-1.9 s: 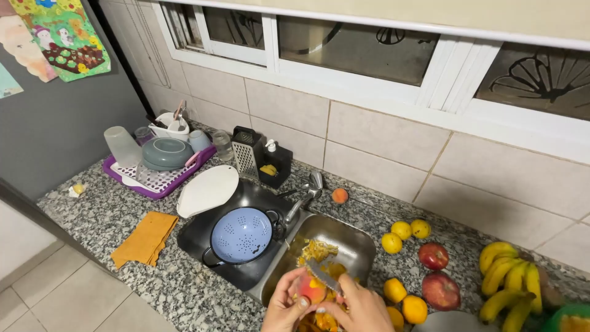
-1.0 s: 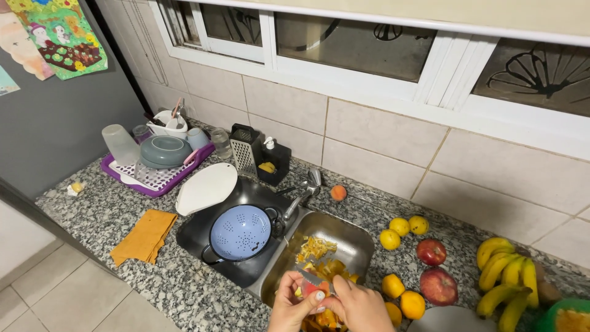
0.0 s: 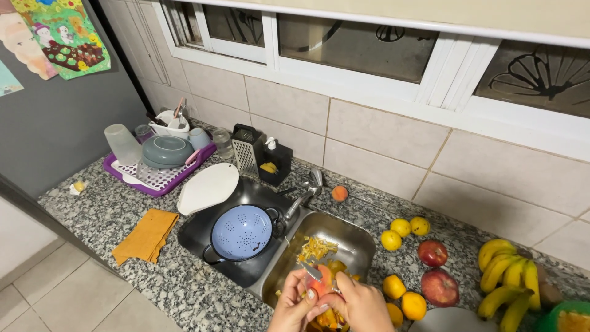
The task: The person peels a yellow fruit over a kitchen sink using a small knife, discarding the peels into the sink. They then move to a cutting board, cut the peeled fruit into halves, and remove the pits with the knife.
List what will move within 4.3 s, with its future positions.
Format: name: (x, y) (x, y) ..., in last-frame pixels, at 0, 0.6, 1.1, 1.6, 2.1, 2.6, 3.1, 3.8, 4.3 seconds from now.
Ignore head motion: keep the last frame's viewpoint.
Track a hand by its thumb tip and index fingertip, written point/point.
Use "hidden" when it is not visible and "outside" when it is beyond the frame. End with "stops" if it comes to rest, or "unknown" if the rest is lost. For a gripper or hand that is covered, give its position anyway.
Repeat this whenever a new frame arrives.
small serrated knife: (316, 275) (328, 273) (322, 271) (324, 269) (315, 273) (323, 272) (316, 273) (341, 271) (325, 273)
peach: (318, 281) (321, 282) (320, 279) (319, 284) (317, 279) (319, 283) (317, 280) (304, 273) (316, 289)
left hand: (316, 292)/(312, 272) (319, 289)/(314, 271) (313, 279)/(307, 278) (318, 293)/(314, 263) (319, 284)/(314, 264) (316, 292)/(312, 264) (319, 286)/(310, 264) (300, 274)/(302, 261) (306, 289)/(316, 270)
right hand: (321, 297)/(340, 284) (319, 301)/(343, 281) (323, 290)/(338, 285) (319, 302)/(328, 270) (325, 293)/(340, 283) (320, 299)/(327, 272) (325, 291)/(337, 283) (343, 265)/(348, 294) (323, 302)/(342, 293)

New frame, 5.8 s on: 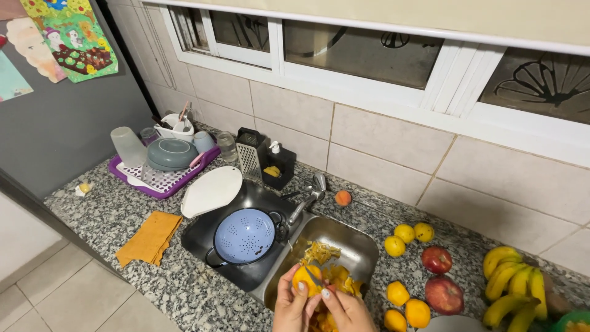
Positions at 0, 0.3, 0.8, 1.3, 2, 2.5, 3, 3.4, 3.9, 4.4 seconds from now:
small serrated knife: (317, 281) (344, 277) (327, 275) (323, 280) (317, 277) (317, 279) (327, 275) (327, 276) (312, 283) (325, 281)
peach: (308, 280) (303, 281) (317, 293) (319, 294) (318, 289) (313, 281) (317, 293) stops
left hand: (302, 282)/(299, 267) (293, 281)/(301, 269) (302, 292)/(318, 273) (304, 292)/(321, 274) (313, 289)/(316, 272) (311, 285)/(304, 272) (306, 294)/(316, 274) (308, 296)/(316, 275) (305, 289)/(314, 274) (318, 298)/(313, 270)
right hand: (326, 293)/(316, 287) (347, 269)/(350, 301) (320, 306)/(341, 301) (323, 301)/(318, 290) (324, 300)/(338, 281) (325, 290)/(321, 285) (319, 304)/(341, 299) (320, 301)/(342, 300) (323, 293)/(333, 300) (316, 306)/(339, 297)

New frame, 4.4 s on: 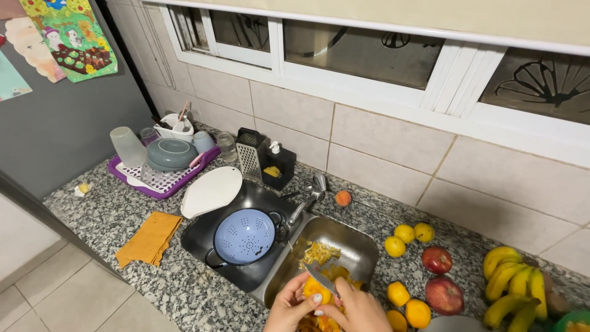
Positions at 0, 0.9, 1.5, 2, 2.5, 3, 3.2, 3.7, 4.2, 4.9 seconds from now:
small serrated knife: (325, 281) (312, 284) (339, 279) (329, 279) (332, 276) (325, 274) (321, 278) (326, 272) (317, 276) (322, 268)
right hand: (317, 307)/(339, 297) (316, 311)/(337, 294) (339, 273)/(345, 300) (328, 297)/(337, 294) (330, 298)/(342, 294) (333, 293)/(333, 286) (331, 292)/(331, 285) (325, 300)/(332, 285) (325, 297)/(342, 283) (331, 288)/(323, 280)

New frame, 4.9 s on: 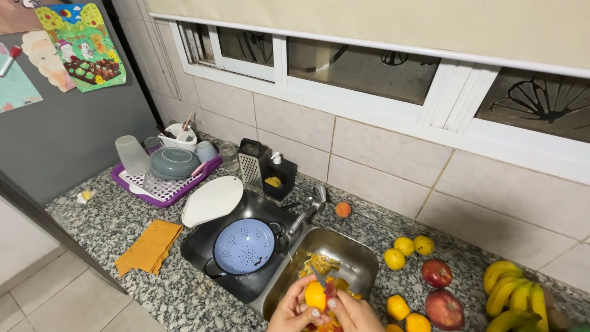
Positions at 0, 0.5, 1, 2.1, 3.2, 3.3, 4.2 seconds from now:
left hand: (320, 311)/(315, 277) (319, 305)/(315, 279) (322, 307)/(315, 281) (313, 309)/(316, 283) (297, 296)/(317, 290) (298, 296)/(318, 293) (315, 299)/(311, 280)
right hand: (330, 299)/(322, 291) (324, 310)/(335, 294) (330, 296)/(331, 321) (323, 311)/(332, 307) (317, 314)/(322, 294) (317, 314)/(327, 301) (325, 303)/(331, 299)

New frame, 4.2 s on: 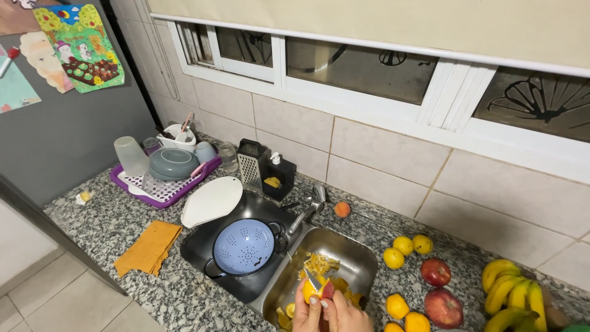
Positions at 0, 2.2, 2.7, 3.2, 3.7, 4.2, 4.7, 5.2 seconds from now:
small serrated knife: (315, 283) hidden hidden (356, 297) (303, 276) (315, 277) (314, 279) (305, 277)
peach: (316, 290) (412, 288) stops
peach: (342, 209) (348, 205) (345, 213) (349, 299) (287, 287) (299, 290) (305, 284) (308, 275)
left hand: (314, 298)/(310, 279) (353, 220)/(342, 199) (349, 222)/(341, 205) (351, 316)/(340, 276) (296, 305)/(302, 271) (307, 311)/(308, 274) (316, 303)/(314, 271) (320, 296)/(314, 261)

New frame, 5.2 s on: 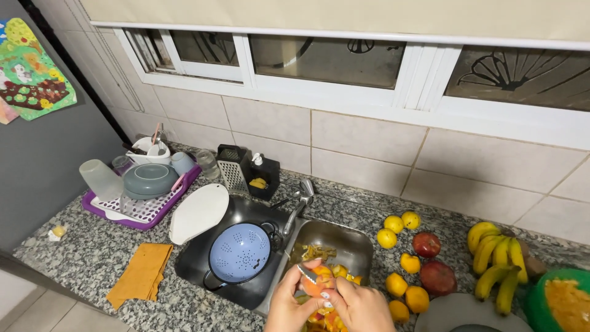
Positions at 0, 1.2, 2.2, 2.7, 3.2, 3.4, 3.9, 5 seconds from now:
small serrated knife: (311, 276) (313, 272) (302, 278) (308, 261) (306, 266) (314, 256) (314, 259) (318, 257)
peach: (317, 280) (308, 285) (311, 275) (313, 266) (311, 265) (313, 265) (313, 271) (316, 269)
left hand: (331, 296)/(319, 262) (315, 297)/(313, 262) (319, 281)/(311, 262) (311, 278)/(307, 251) (312, 277)/(302, 259) (306, 280)/(303, 256) (307, 281)/(305, 254) (313, 282)/(309, 256)
right hand: (328, 293)/(339, 288) (316, 299)/(328, 272) (317, 286)/(327, 276) (316, 282)/(324, 261) (318, 279)/(331, 272) (324, 270)/(324, 265) (318, 282)/(331, 266) (326, 275)/(331, 275)

